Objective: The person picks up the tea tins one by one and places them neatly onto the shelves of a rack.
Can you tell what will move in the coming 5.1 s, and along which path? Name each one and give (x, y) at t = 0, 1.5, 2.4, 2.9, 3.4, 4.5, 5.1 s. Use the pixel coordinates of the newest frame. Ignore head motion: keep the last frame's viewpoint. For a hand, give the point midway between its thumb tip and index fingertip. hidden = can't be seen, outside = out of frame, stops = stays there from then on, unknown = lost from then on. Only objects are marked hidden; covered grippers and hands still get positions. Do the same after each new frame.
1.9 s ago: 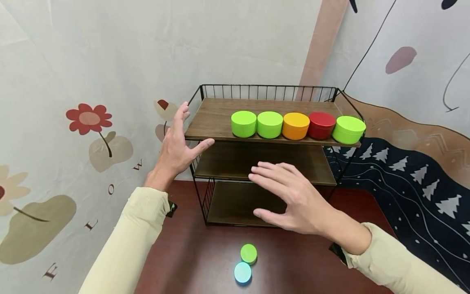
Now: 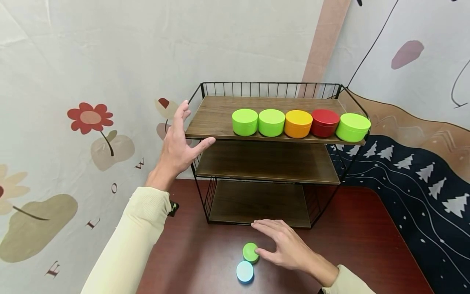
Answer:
lime green round tea tin: (251, 253) (251, 253) (250, 251) (250, 251) (251, 251) (250, 245) (248, 243)
right hand: (246, 239) (245, 248) (243, 253) (243, 255) (243, 254) (243, 248) (241, 246)

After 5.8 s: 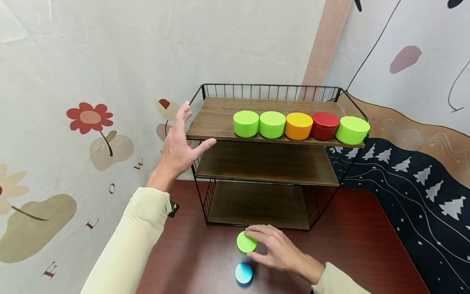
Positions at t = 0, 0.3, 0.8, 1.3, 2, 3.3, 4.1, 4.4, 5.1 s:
lime green round tea tin: (247, 243) (245, 242) (242, 239) (240, 232) (237, 212) (225, 158) (218, 130) (221, 121) (220, 121)
right hand: (239, 245) (238, 245) (235, 243) (232, 235) (230, 215) (217, 161) (210, 132) (213, 122) (210, 120)

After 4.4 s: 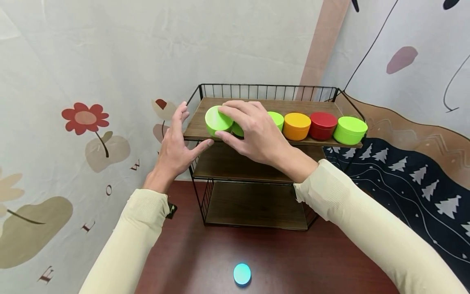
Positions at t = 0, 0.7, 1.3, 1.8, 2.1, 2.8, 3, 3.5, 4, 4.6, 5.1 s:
right hand: (211, 123) (208, 120) (210, 120) (213, 118) (221, 128) (225, 179) (227, 194) (230, 220) (233, 239) (233, 253) (235, 263)

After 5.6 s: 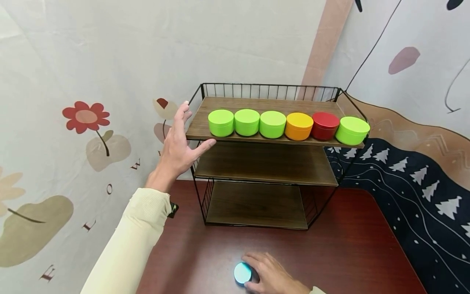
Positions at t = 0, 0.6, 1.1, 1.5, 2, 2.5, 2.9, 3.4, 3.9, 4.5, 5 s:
metallic blue round tea tin: (243, 274) (243, 274) (241, 276) (240, 273) (233, 264) (228, 259) (223, 246) (223, 226) (222, 215) (216, 202) (206, 185)
right hand: (236, 272) (235, 275) (234, 277) (232, 274) (225, 264) (222, 260) (216, 248) (217, 229) (216, 217) (210, 205) (201, 189)

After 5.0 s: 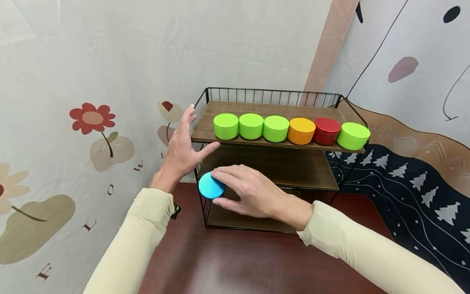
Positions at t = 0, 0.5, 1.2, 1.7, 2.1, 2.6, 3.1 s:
metallic blue round tea tin: (211, 185) (201, 163) (198, 127) (199, 122) stops
right hand: (206, 190) (195, 166) (191, 129) (193, 123) (194, 124) (195, 122) (236, 115)

